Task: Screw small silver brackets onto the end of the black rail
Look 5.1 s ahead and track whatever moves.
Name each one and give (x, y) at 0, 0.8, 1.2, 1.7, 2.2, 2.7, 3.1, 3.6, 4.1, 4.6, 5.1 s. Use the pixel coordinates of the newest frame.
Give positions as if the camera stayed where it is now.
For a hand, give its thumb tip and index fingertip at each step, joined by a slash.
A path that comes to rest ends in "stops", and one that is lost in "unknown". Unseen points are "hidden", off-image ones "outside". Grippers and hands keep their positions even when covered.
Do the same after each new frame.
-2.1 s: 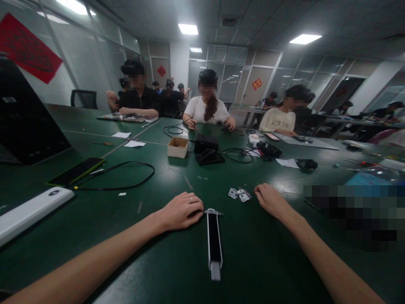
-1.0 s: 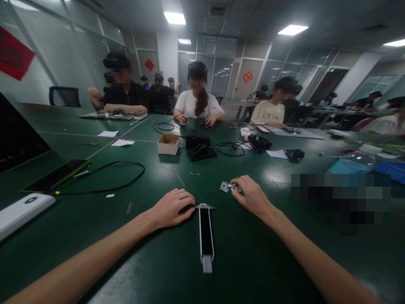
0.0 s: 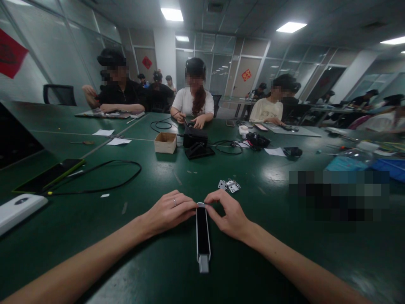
right hand: (209, 206)/(207, 204) (211, 208)/(210, 208) (211, 207)/(209, 209) (211, 208)/(208, 210) (211, 207)/(209, 210) (211, 207)/(209, 209) (218, 198)/(215, 197) (238, 184)/(235, 183) (240, 184)/(237, 185) (235, 181)/(233, 181) (236, 184)/(237, 188)

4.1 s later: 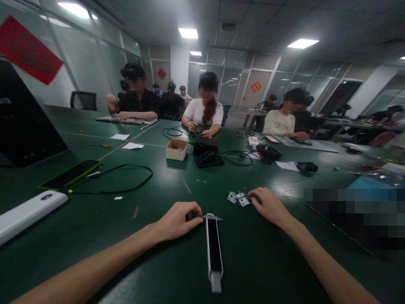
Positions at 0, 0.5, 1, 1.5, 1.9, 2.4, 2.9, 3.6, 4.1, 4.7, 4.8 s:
right hand: (252, 197)/(248, 197) (246, 193)/(244, 194) (247, 197)/(248, 201) (247, 193)/(243, 191) (230, 214)/(224, 213) (225, 221)/(217, 217) (225, 221)/(217, 217) (222, 220)/(214, 215) (235, 208)/(228, 198) (247, 203)/(239, 194) (244, 205)/(237, 194)

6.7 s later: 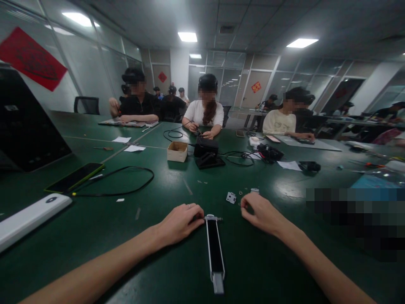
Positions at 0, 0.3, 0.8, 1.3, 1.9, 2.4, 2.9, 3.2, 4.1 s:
right hand: (242, 210)/(242, 211) (227, 218)/(225, 219) (223, 222)/(221, 221) (219, 222)/(216, 219) (220, 223)/(217, 219) (234, 210)/(230, 209) (242, 205)/(239, 205) stops

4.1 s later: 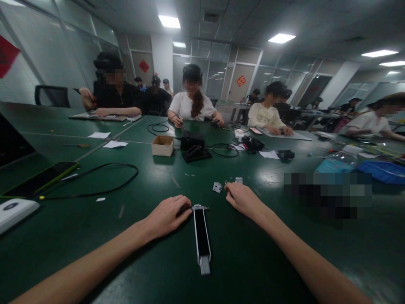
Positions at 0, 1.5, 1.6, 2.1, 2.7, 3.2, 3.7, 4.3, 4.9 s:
left hand: (190, 211)/(191, 209) (182, 207)/(185, 208) (183, 209)/(185, 208) (189, 212)/(188, 210) (192, 213)/(191, 209) (185, 214)/(192, 210) (187, 212)/(191, 209) stops
right hand: (228, 194)/(225, 192) (209, 206)/(206, 209) (209, 206)/(205, 210) (209, 209)/(206, 211) (208, 209)/(204, 211) (227, 184)/(224, 182) (229, 186)/(228, 186) stops

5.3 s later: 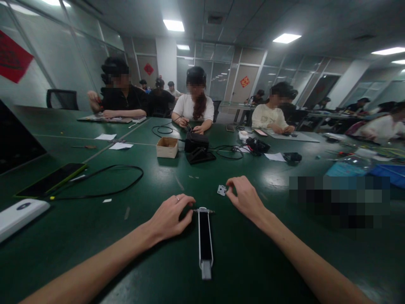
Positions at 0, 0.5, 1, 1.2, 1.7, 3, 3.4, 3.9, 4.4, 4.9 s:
left hand: (191, 212)/(195, 205) (198, 217)/(202, 214) (193, 212)/(198, 210) (191, 211)/(197, 209) (189, 214)/(193, 211) (194, 214)/(195, 210) (194, 214)/(195, 211) (193, 214)/(195, 211) (194, 214)/(195, 209) (195, 216)/(199, 218)
right hand: (230, 188)/(226, 188) (204, 214)/(203, 213) (203, 221)/(198, 210) (208, 216)/(202, 206) (217, 214)/(216, 215) (231, 191)/(229, 191) (235, 192)/(228, 187) (228, 189)/(224, 188) (228, 189)/(226, 191) (205, 219)/(199, 219)

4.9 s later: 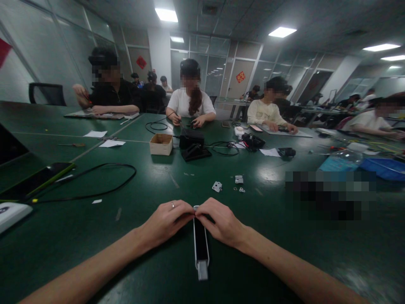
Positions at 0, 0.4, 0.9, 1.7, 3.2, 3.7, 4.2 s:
left hand: (190, 216)/(194, 217) (179, 210)/(184, 209) (185, 216)/(189, 212) (187, 213)/(193, 209) (190, 211)/(187, 213) (192, 210)/(187, 215) (190, 217)/(190, 214)
right hand: (200, 218)/(194, 219) (212, 208)/(208, 206) (210, 214)/(207, 213) (209, 213)/(207, 214) (209, 213)/(207, 213) (208, 214)/(205, 216) (209, 214)/(208, 218)

